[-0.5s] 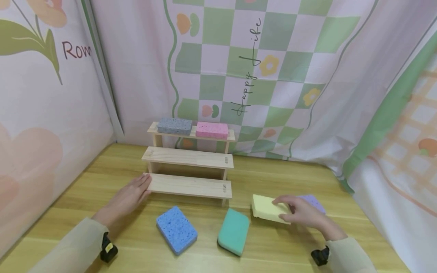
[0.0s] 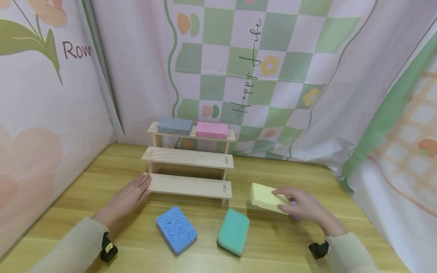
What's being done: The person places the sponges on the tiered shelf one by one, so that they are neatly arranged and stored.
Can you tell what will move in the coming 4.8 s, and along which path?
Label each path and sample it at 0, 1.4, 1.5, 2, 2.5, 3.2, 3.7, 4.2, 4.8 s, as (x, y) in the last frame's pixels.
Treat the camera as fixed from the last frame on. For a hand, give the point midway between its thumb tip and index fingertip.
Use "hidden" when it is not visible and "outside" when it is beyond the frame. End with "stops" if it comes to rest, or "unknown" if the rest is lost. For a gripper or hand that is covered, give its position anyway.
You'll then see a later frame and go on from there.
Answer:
yellow sponge: (269, 198) (248, 176) (246, 175) (235, 172) (224, 171) (207, 168) (193, 165) (180, 160) (173, 152)
right hand: (283, 200) (263, 177) (261, 176) (250, 174) (238, 173) (221, 170) (208, 166) (196, 161) (187, 154)

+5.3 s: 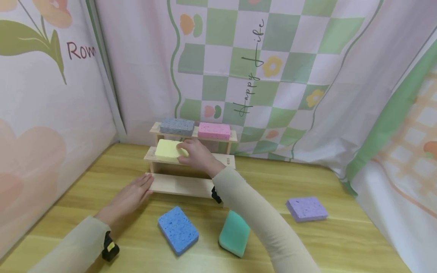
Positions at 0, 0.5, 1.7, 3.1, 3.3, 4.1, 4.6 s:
right hand: (186, 153) (184, 153) (184, 153) (186, 156) (186, 158) (198, 168) (213, 172)

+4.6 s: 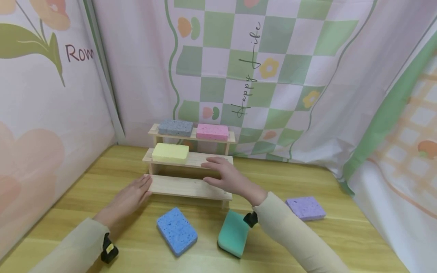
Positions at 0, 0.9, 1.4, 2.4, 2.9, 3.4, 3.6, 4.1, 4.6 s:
right hand: (211, 173) (243, 168) (263, 165) (304, 178) (313, 191) (314, 201) (313, 205) (312, 209) (310, 209)

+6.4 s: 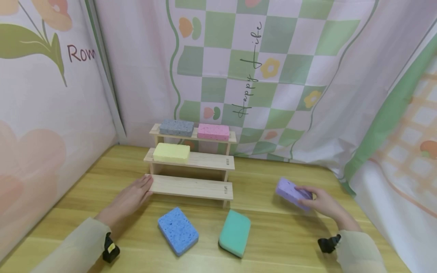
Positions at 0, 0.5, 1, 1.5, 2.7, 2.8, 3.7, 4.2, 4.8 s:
purple sponge: (294, 195) (284, 186) (270, 174) (254, 167) (224, 156) (222, 156) (212, 156) stops
right hand: (306, 194) (295, 185) (281, 175) (265, 167) (236, 157) (234, 157) (222, 158) stops

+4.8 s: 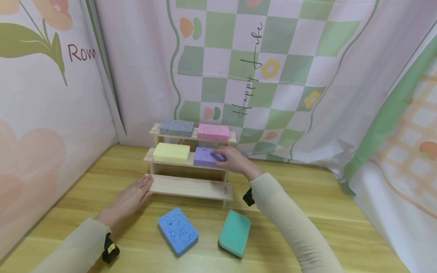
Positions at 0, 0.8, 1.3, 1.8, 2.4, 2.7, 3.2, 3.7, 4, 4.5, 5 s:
green scouring sponge: (234, 234) (234, 234) (234, 234) (234, 234) (234, 234) (235, 234) (232, 232) (230, 230) (230, 229) (229, 224) (220, 212)
right hand: (221, 159) (229, 160) (240, 168) (243, 194) (241, 217) (243, 226) (243, 229) (245, 228) (245, 228) (243, 223) (234, 212)

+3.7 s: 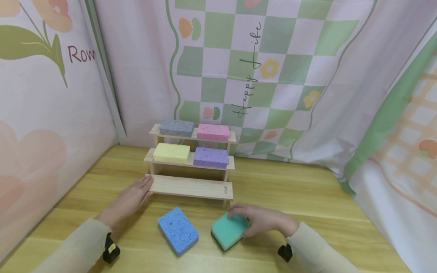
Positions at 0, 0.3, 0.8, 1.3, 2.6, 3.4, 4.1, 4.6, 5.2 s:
green scouring sponge: (230, 230) (230, 229) (229, 224) (220, 212) (182, 178) (168, 179) stops
right hand: (245, 228) (245, 227) (243, 223) (233, 211) (196, 180) (181, 181) stops

